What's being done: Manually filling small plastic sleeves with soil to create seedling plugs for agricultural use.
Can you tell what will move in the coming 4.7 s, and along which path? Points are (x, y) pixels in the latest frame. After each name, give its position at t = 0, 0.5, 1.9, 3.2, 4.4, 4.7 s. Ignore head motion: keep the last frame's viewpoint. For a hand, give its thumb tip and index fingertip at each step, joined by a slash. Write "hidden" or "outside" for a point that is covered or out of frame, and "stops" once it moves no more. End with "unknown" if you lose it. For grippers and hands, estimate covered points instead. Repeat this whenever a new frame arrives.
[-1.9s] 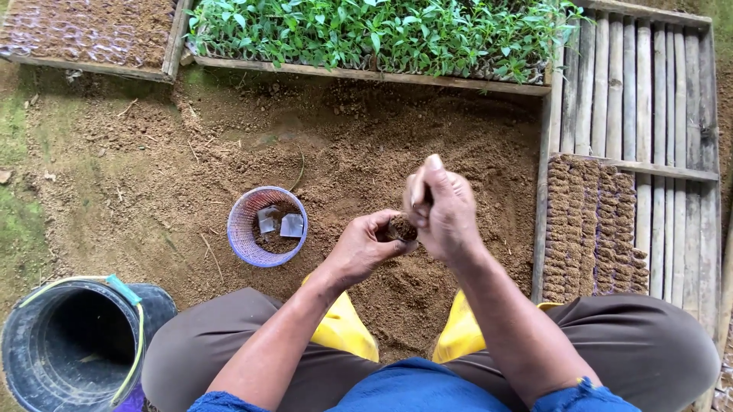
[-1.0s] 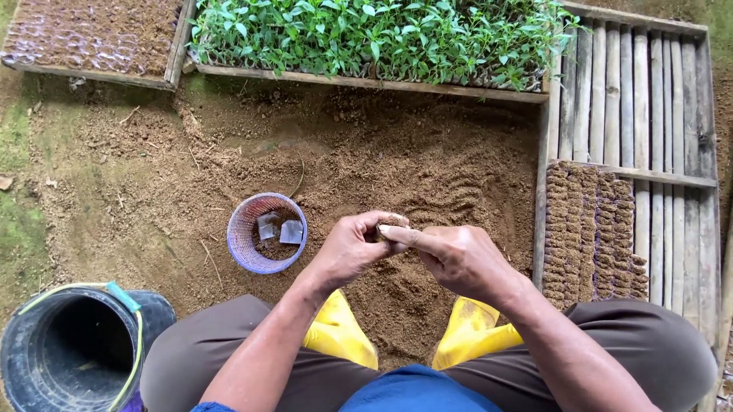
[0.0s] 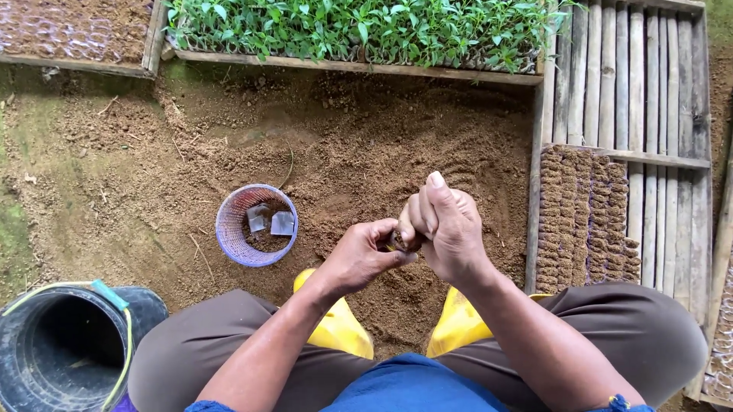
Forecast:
soil-filled plastic sleeve: (400, 240) (395, 234) (382, 229) (389, 245) (627, 232) (616, 227)
left hand: (413, 260)/(415, 241) (413, 248)/(412, 232) (375, 256)/(390, 200) (385, 258)/(391, 225) (332, 205)/(349, 211) (346, 201)/(342, 224)
right hand: (435, 174)/(434, 230) (429, 201)/(378, 208) (396, 252)/(389, 201) (419, 241)/(421, 247) (631, 231)/(631, 229) (624, 226)/(617, 233)

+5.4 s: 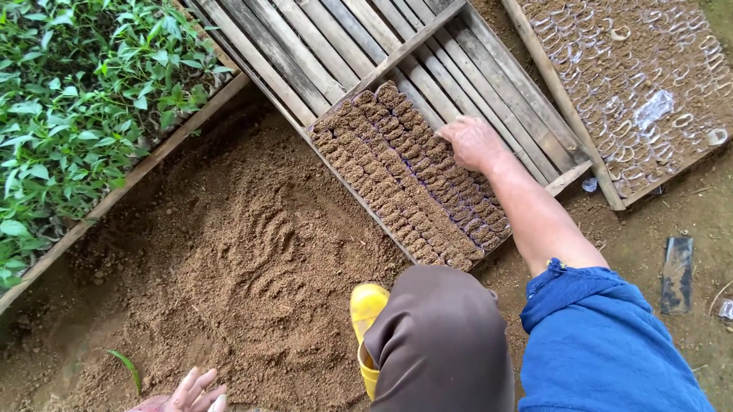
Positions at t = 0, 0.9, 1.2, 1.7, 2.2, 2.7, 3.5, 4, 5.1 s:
clear plastic sleeve: hidden hidden hidden hidden outside outside outside outside (176, 375)
clear plastic sleeve: outside outside outside outside hidden hidden hidden outside (153, 401)
left hand: (221, 411)/(200, 368) outside outside outside outside outside outside outside outside/(154, 411)
right hand: (463, 146)/(436, 135) (308, 276)/(266, 239) (275, 378)/(230, 344) (275, 357)/(241, 314) (280, 361)/(246, 320) (286, 358)/(262, 315) (273, 365)/(251, 324) outside/(189, 379) (189, 380)/(188, 395)

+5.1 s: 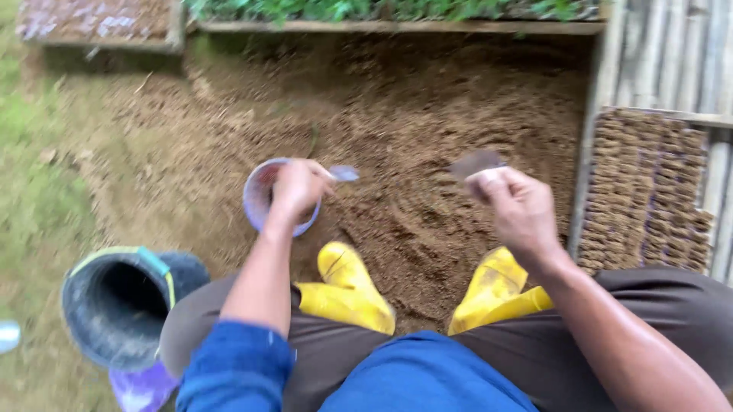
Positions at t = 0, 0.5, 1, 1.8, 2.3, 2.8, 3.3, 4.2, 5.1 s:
clear plastic sleeve: (478, 166) (481, 166) (456, 171) (453, 182) (450, 207) (447, 210) (447, 216) (445, 208) (451, 203)
clear plastic sleeve: (342, 174) (292, 190) stops
left hand: (328, 184)/(329, 182) (274, 187)/(250, 178) (457, 199)/(456, 183) (438, 193)/(442, 184) (442, 200)/(445, 200) (449, 199)/(447, 199) (441, 192)/(435, 219) (442, 186)/(443, 209) (444, 210)/(450, 185)
right hand: (481, 178)/(465, 186) (487, 174)/(471, 180) (465, 182)/(452, 188) (449, 199)/(447, 201) (453, 191)/(450, 193) (444, 192)/(442, 193) (456, 186)/(452, 216) (450, 188)/(449, 204) (462, 178)/(449, 213)

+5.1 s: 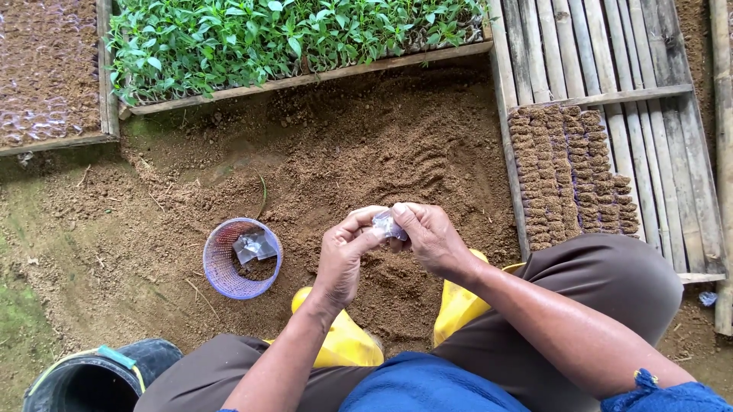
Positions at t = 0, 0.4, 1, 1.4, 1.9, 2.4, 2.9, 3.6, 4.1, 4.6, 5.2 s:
clear plastic sleeve: (388, 225) (390, 230) (395, 226) (392, 231) (393, 236) (388, 232) (393, 221) (380, 219) (384, 211) stops
left hand: (384, 234)/(385, 210) (384, 222)/(385, 219) (388, 226)/(387, 222) (387, 225)/(385, 222) (384, 236)/(384, 231) (377, 230)/(379, 227) (390, 228)/(390, 221) (373, 217)/(375, 236) (358, 209)/(375, 229) (374, 217)/(373, 219) (371, 223)/(376, 215)
right hand: (391, 201)/(389, 236) (390, 206)/(389, 240) (393, 204)/(394, 219) (389, 206)/(390, 219) (392, 206)/(393, 215) (383, 218)/(387, 228) (394, 203)/(392, 224) (385, 215)/(385, 222) (393, 203)/(391, 215) (388, 206)/(386, 220) (397, 204)/(392, 217)

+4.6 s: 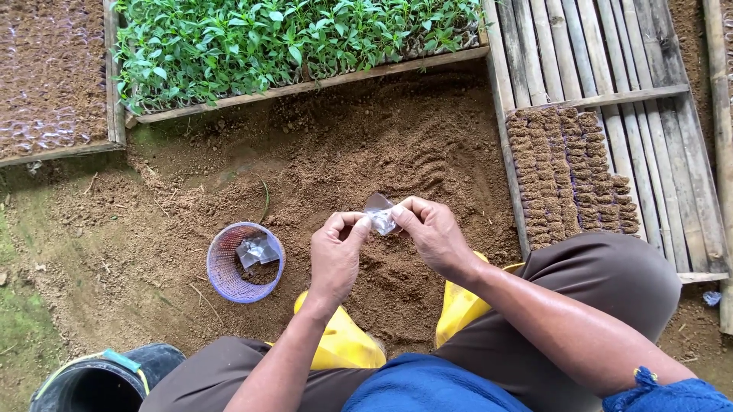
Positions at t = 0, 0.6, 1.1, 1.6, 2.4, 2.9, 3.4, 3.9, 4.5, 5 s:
clear plastic sleeve: (380, 214) (381, 209) (372, 213) (370, 215) (378, 216) (389, 214) (389, 217) (356, 198) (279, 187) (294, 183)
left hand: (372, 219)/(371, 221) (369, 224)/(375, 217) (366, 217)/(370, 216) (360, 213)/(363, 217) (370, 219)/(377, 213) (369, 224)/(376, 206) (369, 228)/(376, 206) (336, 225)/(343, 198) (279, 213)/(277, 188) (293, 214)/(290, 186)
right hand: (387, 207)/(384, 222) (395, 205)/(390, 219) (384, 216)/(381, 224) (386, 218)/(383, 223) (385, 214)/(386, 214) (393, 205)/(390, 213) (396, 203)/(393, 212) (387, 172)/(381, 177) (354, 222)/(352, 192) (340, 256)/(340, 231)

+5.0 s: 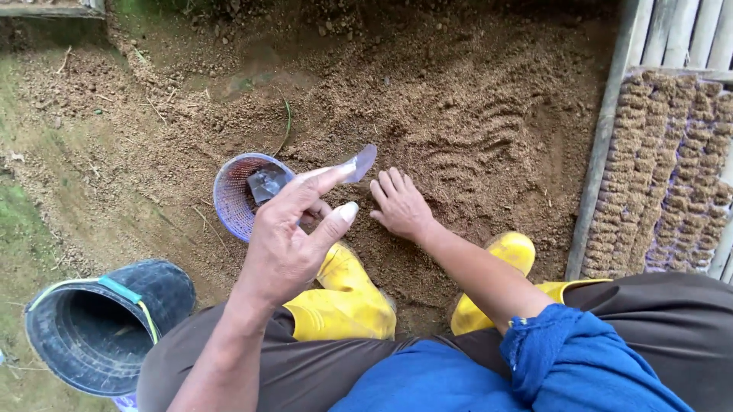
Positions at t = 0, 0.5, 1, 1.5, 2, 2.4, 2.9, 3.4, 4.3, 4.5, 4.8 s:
clear plastic sleeve: (360, 164) (372, 190) (407, 226) (426, 234) (420, 231) (415, 228) (408, 225) (406, 227) (403, 248) (405, 256) (400, 241)
left hand: (354, 211)/(353, 166) (374, 229)/(376, 189) (414, 265)/(414, 237) (432, 278)/(427, 251) (432, 281)/(433, 251) (431, 282)/(428, 253) (405, 267)/(403, 239) (401, 269)/(408, 234) (420, 263)/(412, 220) (424, 273)/(419, 227) (421, 263)/(414, 223)
right hand: (370, 213)/(374, 182) (385, 216)/(396, 221) (457, 137)/(436, 172) (450, 182)/(444, 229) (453, 203)/(457, 253) (452, 226)/(419, 258) (434, 228)/(401, 235) (429, 228)/(397, 195) (404, 270)/(394, 244) (410, 280)/(396, 252) (450, 254)/(401, 256)

